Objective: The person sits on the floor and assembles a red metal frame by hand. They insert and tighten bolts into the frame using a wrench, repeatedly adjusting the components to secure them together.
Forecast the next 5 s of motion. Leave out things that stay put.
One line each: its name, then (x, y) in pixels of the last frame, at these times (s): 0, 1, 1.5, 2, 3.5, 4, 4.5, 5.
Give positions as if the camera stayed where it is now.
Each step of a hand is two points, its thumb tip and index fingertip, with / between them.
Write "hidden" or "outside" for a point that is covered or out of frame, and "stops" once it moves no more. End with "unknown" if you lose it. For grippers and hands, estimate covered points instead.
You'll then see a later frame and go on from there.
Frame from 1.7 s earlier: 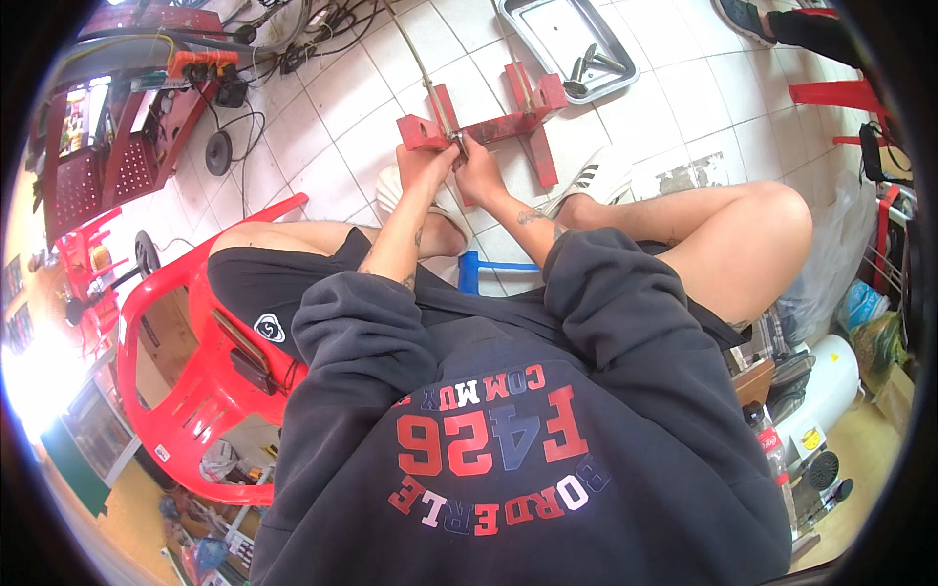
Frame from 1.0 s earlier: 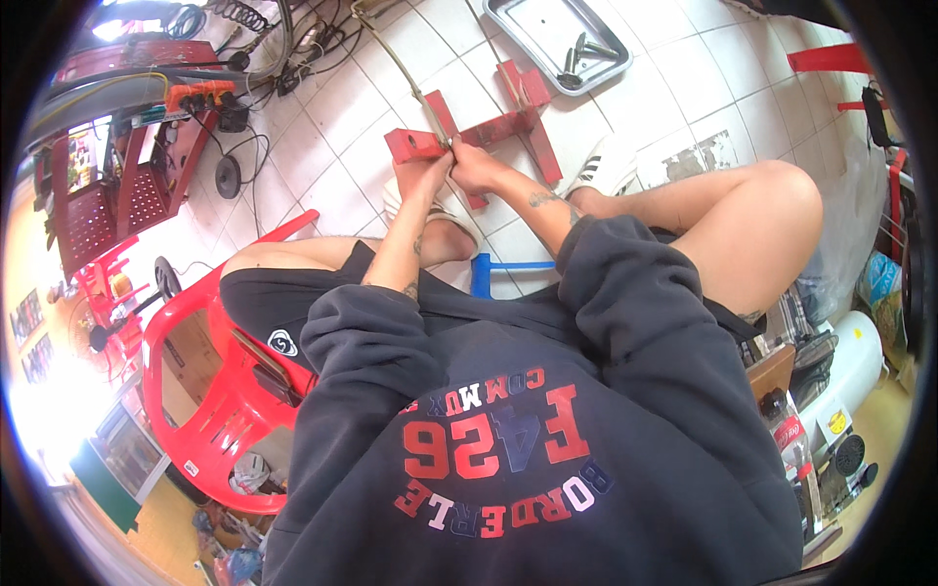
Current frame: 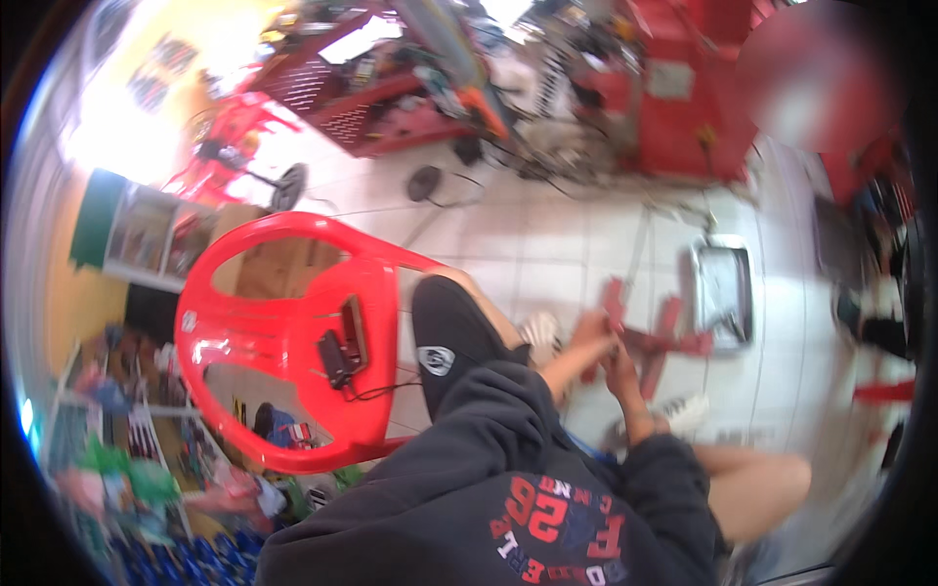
right hand: (605, 354)/(607, 334) (621, 319)/(615, 331) (622, 323)/(616, 329) (617, 340)/(613, 335) (624, 326)/(616, 333) (613, 338)/(610, 338) (603, 362)/(624, 325) (617, 355)/(622, 329)

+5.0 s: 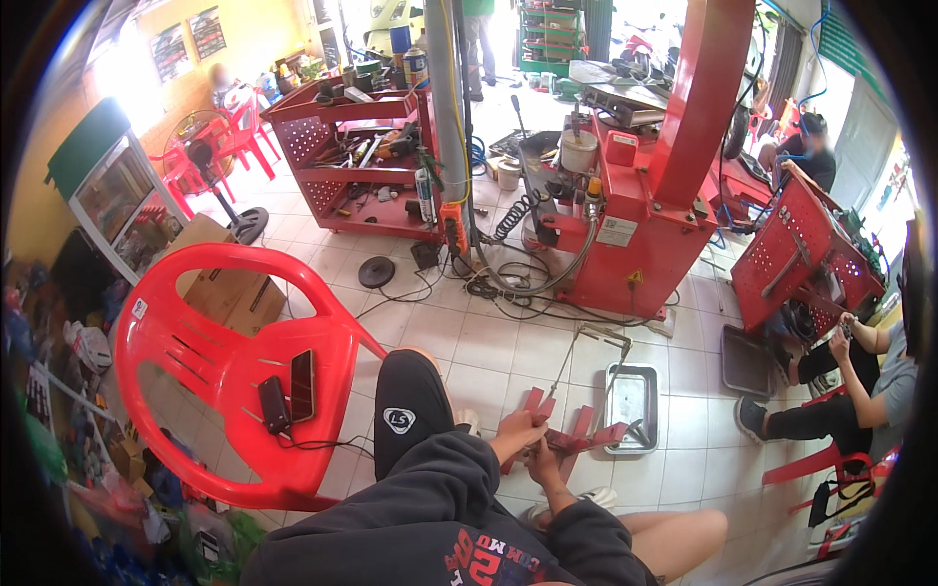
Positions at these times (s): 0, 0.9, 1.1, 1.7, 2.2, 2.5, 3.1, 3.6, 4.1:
left hand: (548, 426)/(535, 427) (535, 432)/(529, 424) stops
right hand: (535, 452)/(541, 430) (541, 437)/(536, 437) (543, 434)/(540, 437) (547, 432)/(548, 435) (536, 431)/(530, 433) (519, 459)/(547, 430) (537, 454)/(547, 430) (548, 442)/(541, 431) (545, 454)/(540, 429)

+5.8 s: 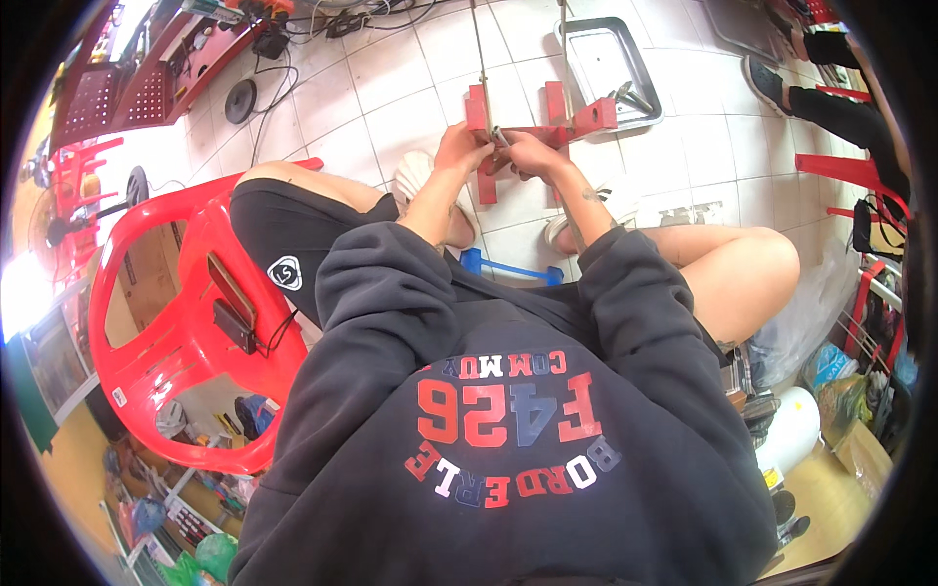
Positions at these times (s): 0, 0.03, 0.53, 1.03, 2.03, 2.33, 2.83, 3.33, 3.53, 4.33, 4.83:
right hand: (499, 149)/(487, 145) (497, 150)/(485, 145) (502, 154)/(492, 159) (492, 172)/(487, 142) (491, 124)/(494, 136) stops

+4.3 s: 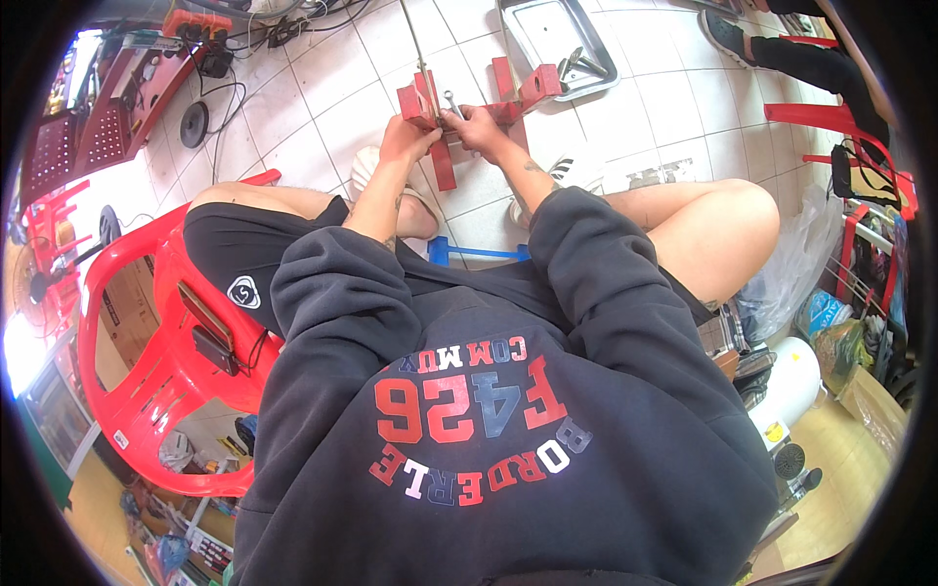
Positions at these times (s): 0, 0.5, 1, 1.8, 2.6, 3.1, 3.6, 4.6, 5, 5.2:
U-shaped metal rod handle: (409, 26) (411, 31) (411, 31) (411, 33) (411, 26) (407, 16) outside outside stops
silver combination wrench: (456, 108) (452, 108) (456, 104) (455, 105) (460, 105) (448, 110) (445, 116) (476, 33) (510, 27) outside
small steel bolt: hidden hidden hidden hidden hidden (417, 122) (385, 127) (462, 35) (499, 28) hidden
left hand: (439, 132)/(435, 131) (439, 132)/(436, 130) (438, 132)/(435, 130) (440, 132)/(436, 130) (431, 132)/(438, 131) (416, 127)/(428, 127) (379, 126)/(387, 143) (475, 41)/(464, 35) (492, 40)/(491, 22) (511, 25)/outside
right hand: (443, 114)/(443, 116) (443, 111)/(445, 121) (445, 107)/(447, 118) (442, 110)/(444, 115) (448, 117)/(445, 121) (446, 126)/(436, 129) (447, 132)/(438, 134) (476, 35)/(461, 44) (525, 10)/(490, 23) outside

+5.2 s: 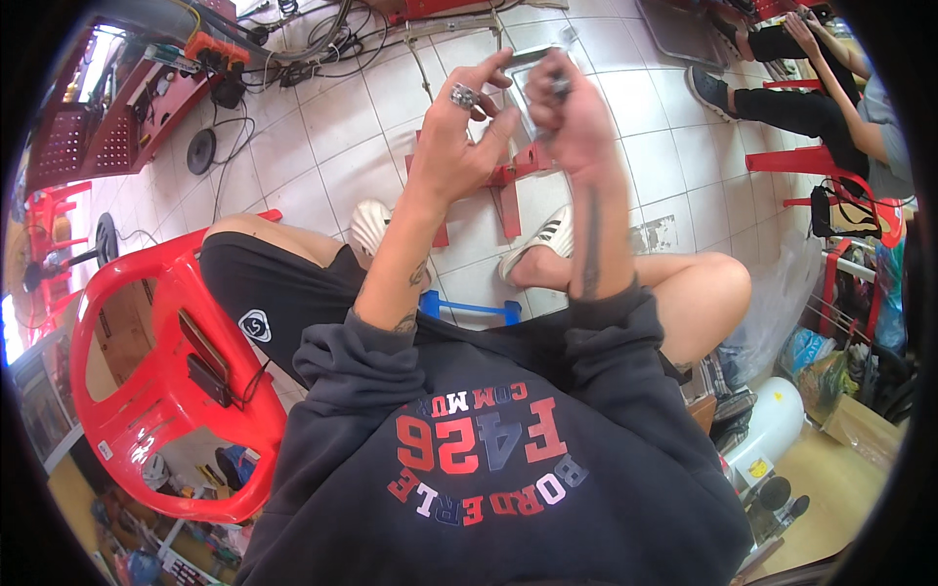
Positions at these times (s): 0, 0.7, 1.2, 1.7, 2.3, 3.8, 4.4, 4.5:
U-shaped metal rod handle: (450, 26) (450, 26) (438, 30) (450, 33) (450, 33) (504, 71) (498, 48) (448, 24)
silver combination wrench: (561, 66) (579, 130) (598, 83) (621, 125) (487, 253) (512, 210) stops
left hand: (512, 108)/(516, 73) (473, 198)/(474, 180) (507, 178)/(509, 177) (274, 301)/(259, 311) (364, 370)/(357, 338) (514, 198)/(506, 174) (520, 196)/(523, 172) (513, 186)/(519, 163)
right hand: (553, 53)/(549, 74) (580, 135)/(574, 148) (606, 72)/(584, 73) (616, 98)/(614, 84) (489, 215)/(474, 164) (532, 135)/(526, 147) (535, 134)/(522, 147) (527, 136)/(513, 152)

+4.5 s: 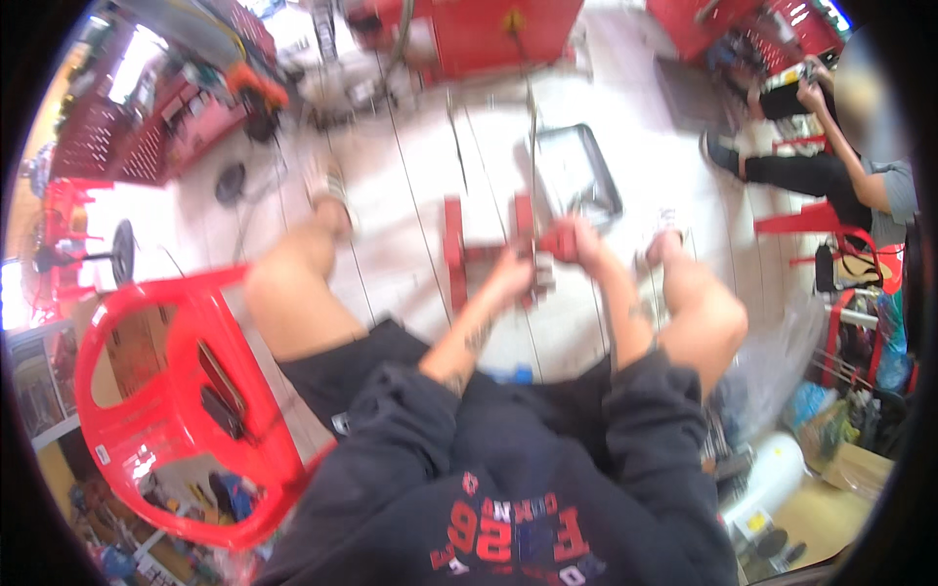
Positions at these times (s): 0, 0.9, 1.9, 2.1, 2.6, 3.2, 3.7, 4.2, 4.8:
left hand: (538, 264)/(545, 241) (544, 265)/(545, 256) (539, 262)/(526, 251) (534, 262)/(523, 254) (543, 252)/(533, 241) (544, 259)/(541, 260) (539, 251)/(541, 262) (538, 254)/(528, 253) (549, 254)/(546, 257)

